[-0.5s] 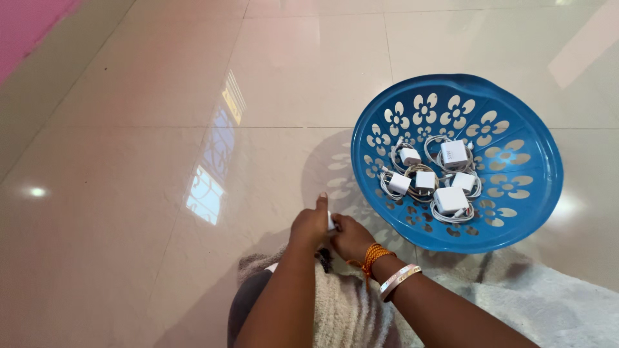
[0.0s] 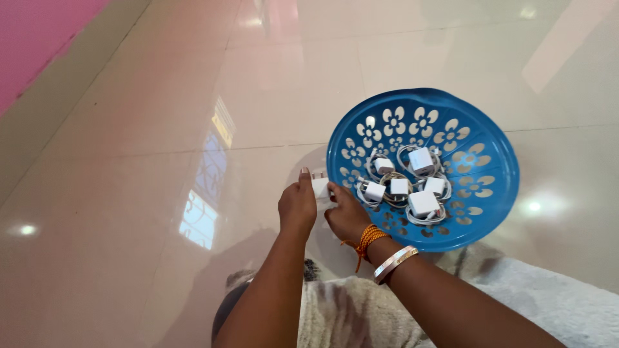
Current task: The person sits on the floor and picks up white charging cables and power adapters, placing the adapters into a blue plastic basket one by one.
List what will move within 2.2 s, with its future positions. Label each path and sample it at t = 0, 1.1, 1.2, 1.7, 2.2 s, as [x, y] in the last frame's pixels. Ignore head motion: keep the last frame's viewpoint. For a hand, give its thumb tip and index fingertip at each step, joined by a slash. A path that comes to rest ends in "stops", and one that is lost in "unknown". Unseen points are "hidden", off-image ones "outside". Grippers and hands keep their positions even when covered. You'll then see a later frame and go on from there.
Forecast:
white power adapter with coiled cable: [321, 189] [400, 162] [400, 162] [402, 161] [404, 166]
left hand: [304, 169]/[315, 191] [394, 138]/[391, 162] [394, 138]/[391, 164] [400, 137]/[393, 161] [402, 140]/[393, 155]
right hand: [329, 210]/[327, 183] [401, 178]/[407, 161] [401, 177]/[406, 162] [399, 177]/[405, 162] [412, 184]/[414, 158]

